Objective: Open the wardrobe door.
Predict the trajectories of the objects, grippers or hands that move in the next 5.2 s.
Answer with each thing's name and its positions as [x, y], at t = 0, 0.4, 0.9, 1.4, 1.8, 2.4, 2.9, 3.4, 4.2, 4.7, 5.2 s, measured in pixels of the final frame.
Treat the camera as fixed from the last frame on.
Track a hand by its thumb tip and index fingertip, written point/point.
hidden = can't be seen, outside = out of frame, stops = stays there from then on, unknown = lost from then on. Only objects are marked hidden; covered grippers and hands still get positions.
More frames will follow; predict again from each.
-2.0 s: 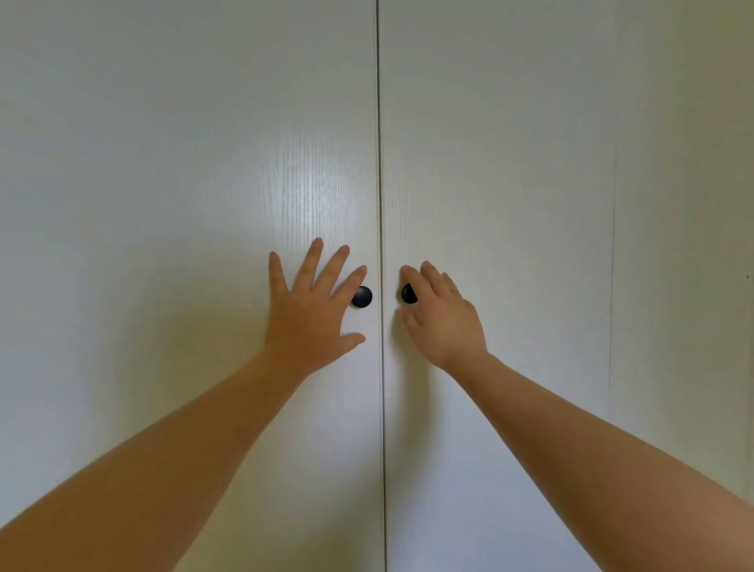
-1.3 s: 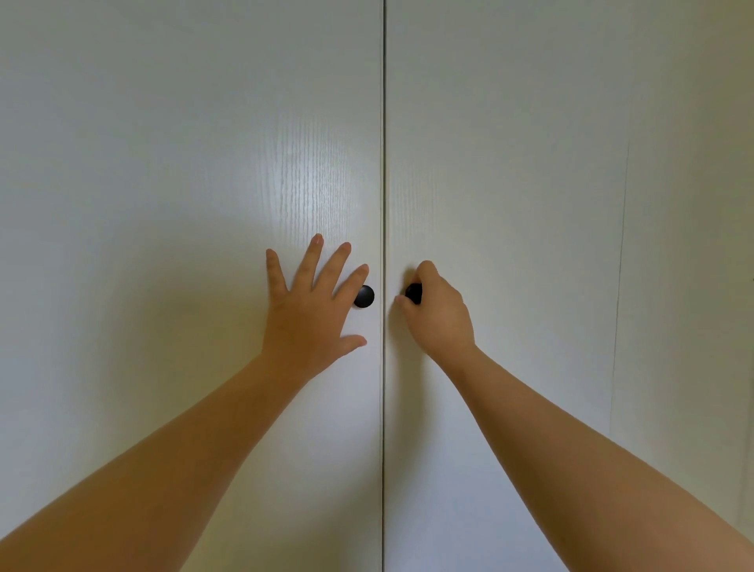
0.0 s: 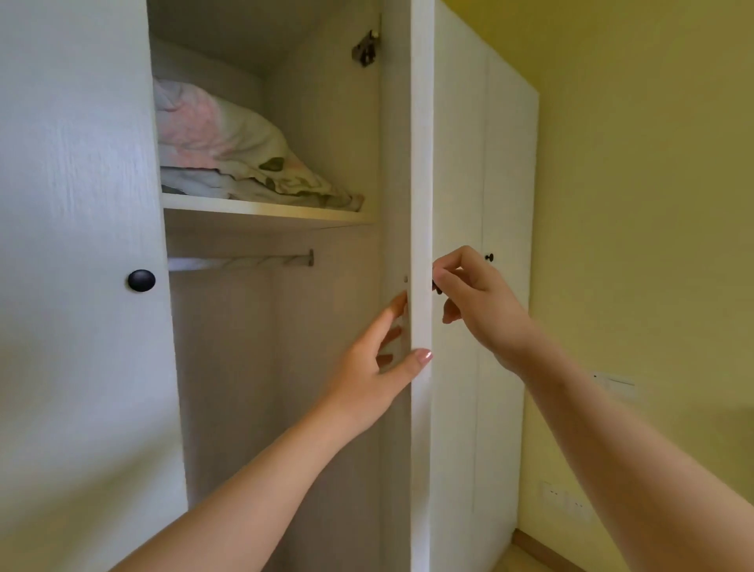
white wardrobe door with black knob (right-hinged): [410, 283] [475, 282] [494, 283] [492, 290] [487, 280] [487, 280] [487, 280] [487, 280] hidden hidden hidden
white wardrobe door with black knob (left-hinged): [82, 283] [82, 283] [82, 283] [82, 283] [82, 283] [82, 283] outside [54, 290] hidden hidden hidden
left hand: [434, 343]/[414, 281] [552, 356]/[525, 295] [584, 346]/[560, 301] [551, 350]/[550, 308] [445, 322]/[451, 307] [143, 296]/[149, 264] [144, 270]/[148, 269] [129, 289]/[156, 283] unknown
right hand: [437, 267]/[435, 279] [543, 270]/[539, 274] [591, 271]/[566, 268] [608, 294]/[596, 278] [537, 286]/[526, 265] [264, 313]/[256, 308] [230, 324]/[223, 323] [198, 307]/[179, 296] unknown

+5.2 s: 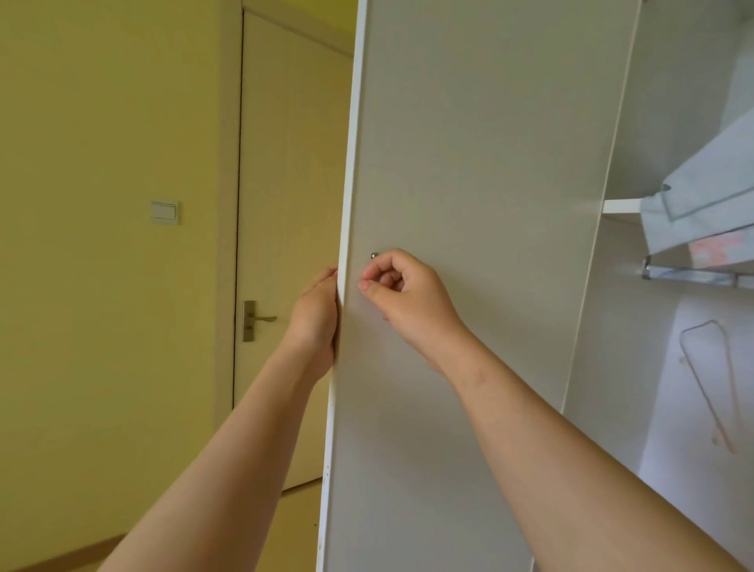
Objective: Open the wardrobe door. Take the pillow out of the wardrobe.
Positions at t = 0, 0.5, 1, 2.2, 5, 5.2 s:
white wardrobe door with black knob (left-hinged): [471, 271] [720, 55] stops
floral pillow: [713, 183] [713, 183] [713, 183] outside outside outside
left hand: [352, 276]/[372, 267] [368, 279]/[391, 264] [717, 312]/[738, 303] outside outside outside
right hand: [361, 282]/[364, 282] [434, 306]/[437, 305] outside outside unknown

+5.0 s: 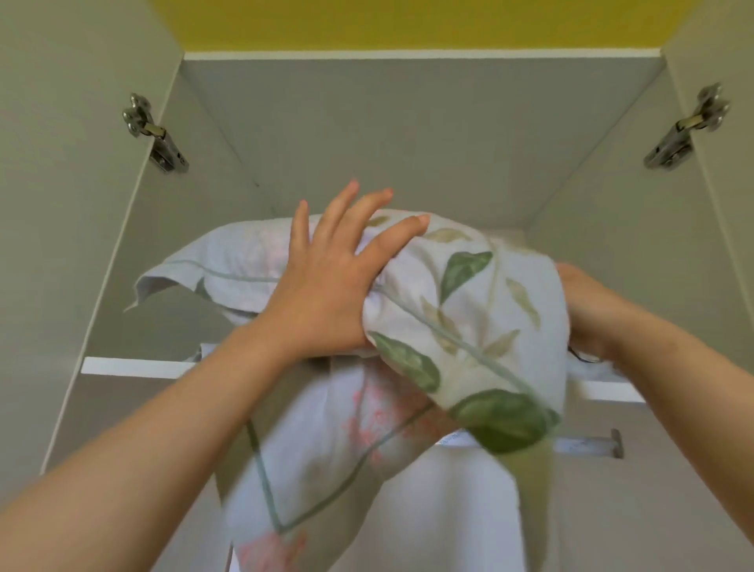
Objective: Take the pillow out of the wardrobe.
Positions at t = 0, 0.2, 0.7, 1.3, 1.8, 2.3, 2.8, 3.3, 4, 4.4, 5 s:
floral pillow: [412, 289] [414, 290] [394, 334] [415, 349] [414, 327] [436, 270] [401, 377] outside outside outside hidden
left hand: [427, 324]/[420, 210] [437, 337]/[422, 236] [397, 257]/[363, 240] [362, 308]/[359, 319] [359, 286]/[354, 301] [370, 142]/[316, 113] [329, 183]/[298, 201] [171, 347]/[170, 317] [54, 517]/[107, 471] outside/[43, 496] outside
right hand: [510, 287]/[491, 276] [504, 190]/[498, 186] [408, 285]/[448, 272] [466, 255]/[525, 258] [470, 249]/[486, 244] [515, 133]/[556, 163] [534, 202]/[577, 240] [457, 433]/[492, 470] [387, 451]/[422, 454] [358, 509]/[377, 467] outside

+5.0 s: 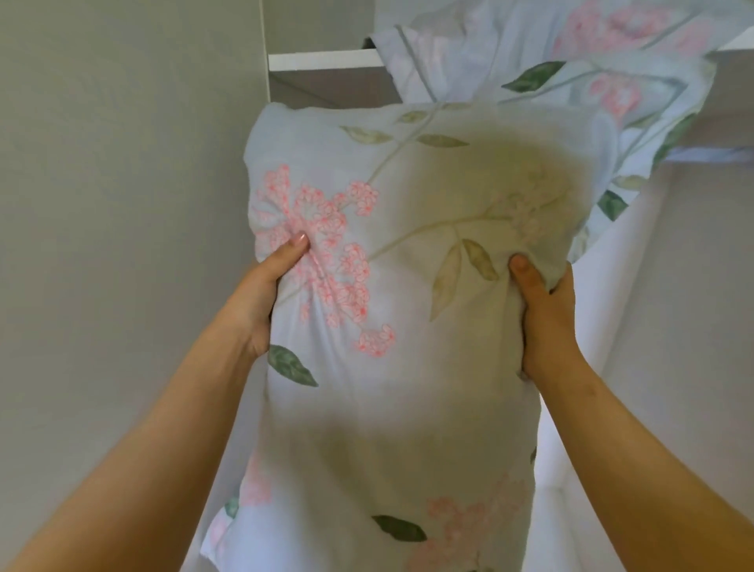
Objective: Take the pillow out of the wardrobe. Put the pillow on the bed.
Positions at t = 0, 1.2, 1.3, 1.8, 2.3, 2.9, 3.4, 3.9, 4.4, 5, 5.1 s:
floral pillow: [406, 330] [400, 409] [398, 425] [441, 489] outside outside outside outside hidden hidden hidden
left hand: [312, 241]/[332, 238] [335, 327]/[334, 313] [338, 335]/[311, 296] [400, 437]/[379, 386] [384, 524]/[366, 511] [400, 507]/[383, 491] [493, 566]/[481, 544] outside unknown
right hand: [510, 251]/[533, 239] [409, 324]/[414, 304] [408, 332]/[413, 314] [401, 420]/[409, 401] [393, 533]/[385, 489] [411, 517]/[410, 483] outside/[518, 564] outside unknown

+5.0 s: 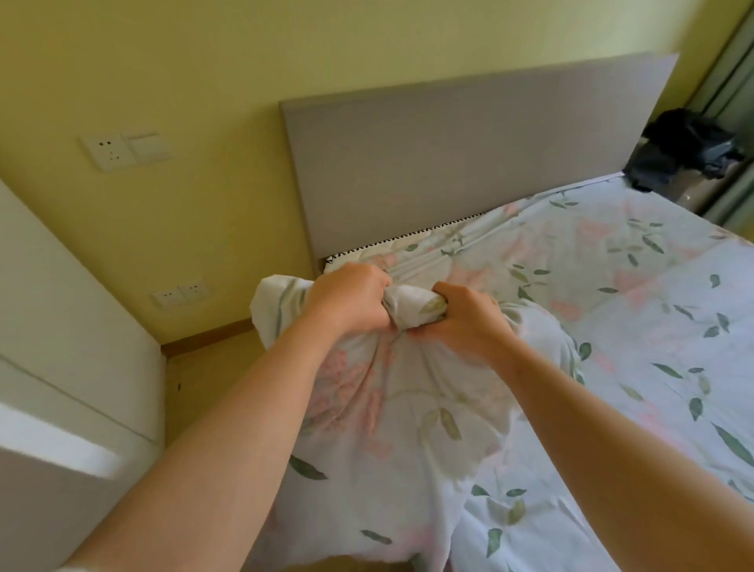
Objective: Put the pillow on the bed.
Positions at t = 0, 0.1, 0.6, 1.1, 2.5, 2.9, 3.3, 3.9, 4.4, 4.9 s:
floral pillow: [389, 419] [396, 400] [426, 243] [450, 154] [484, 243] [477, 258] [472, 245] [447, 279] [450, 265] [445, 259]
left hand: [388, 312]/[379, 309] [396, 294]/[383, 287] [440, 140]/[438, 124] [468, 51]/[454, 41] [454, 231]/[458, 220] [450, 246]/[443, 236] [440, 211]/[439, 214] [435, 243]/[434, 231] [438, 219]/[441, 216] [423, 245]/[424, 235]
right hand: [404, 326]/[435, 317] [408, 303]/[441, 292] [448, 140]/[476, 132] [471, 51]/[502, 57] [472, 241]/[494, 246] [479, 263]/[495, 278] [484, 252]/[481, 249] [469, 265]/[492, 284] [474, 242]/[494, 247] [443, 259]/[468, 265]

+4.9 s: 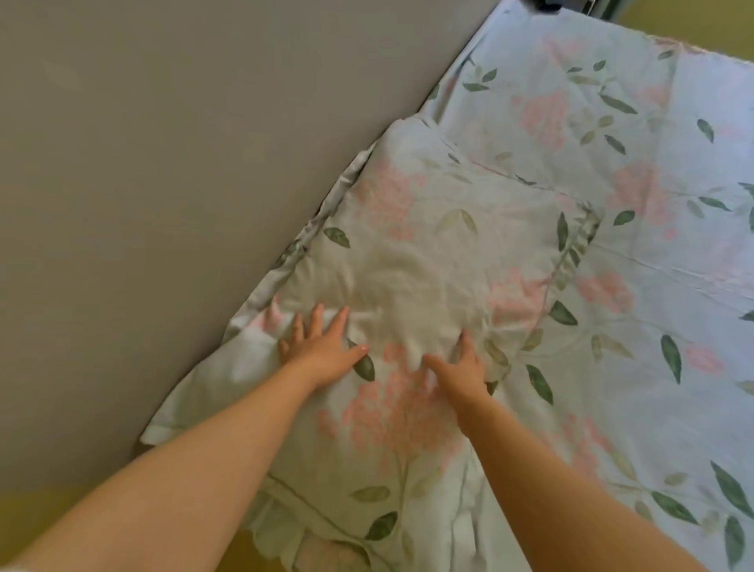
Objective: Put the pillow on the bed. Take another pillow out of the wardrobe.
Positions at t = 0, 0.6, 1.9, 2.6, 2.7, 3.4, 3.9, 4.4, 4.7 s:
floral pillow: [406, 318] [431, 308] [431, 308] [431, 308] [431, 308] hidden hidden hidden hidden
left hand: [366, 342]/[345, 302] [399, 398]/[367, 349] outside unknown
right hand: [424, 353]/[465, 327] [453, 391]/[490, 353] outside unknown

